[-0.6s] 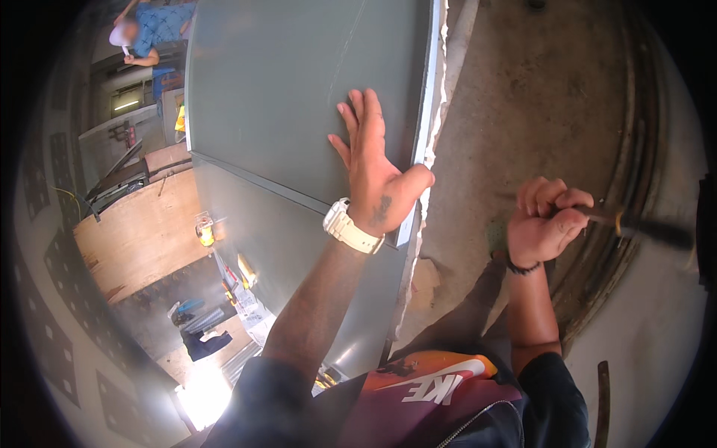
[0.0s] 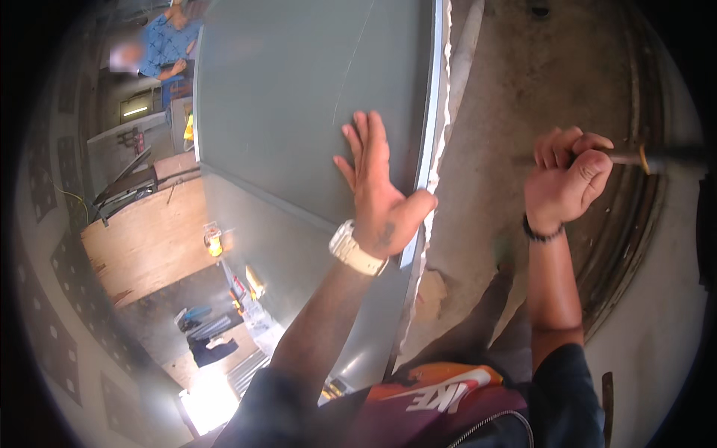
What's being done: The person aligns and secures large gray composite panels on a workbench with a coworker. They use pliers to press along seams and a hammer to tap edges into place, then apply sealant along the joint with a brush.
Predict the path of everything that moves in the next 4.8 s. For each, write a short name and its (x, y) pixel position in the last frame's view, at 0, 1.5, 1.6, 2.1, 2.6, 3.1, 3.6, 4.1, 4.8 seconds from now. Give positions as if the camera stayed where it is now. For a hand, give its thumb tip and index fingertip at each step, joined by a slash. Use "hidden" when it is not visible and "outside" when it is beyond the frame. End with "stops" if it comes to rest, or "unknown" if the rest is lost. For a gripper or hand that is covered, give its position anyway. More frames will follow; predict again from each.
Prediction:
chisel with yellow and black handle: (644, 159) (659, 95) (488, 17) (481, 54) hidden (654, 161) (568, 145) (574, 160) (539, 180)
left hand: (423, 196)/(367, 116) (455, 72)/(374, 2) (458, 57)/outside (446, 58)/(366, 0) (426, 164)/(361, 84) (427, 154)/(364, 73) (430, 181)/(409, 169) (425, 188)/(413, 189) (435, 222)/(376, 132)
right hand: (541, 120)/(521, 131) (591, 81)/(567, 81) (559, 72)/(543, 77) (490, 93)/(489, 107) (649, 161)/(625, 147) (560, 146)/(541, 157) (565, 195)/(557, 218) (564, 207)/(554, 226) (520, 213)/(509, 206)

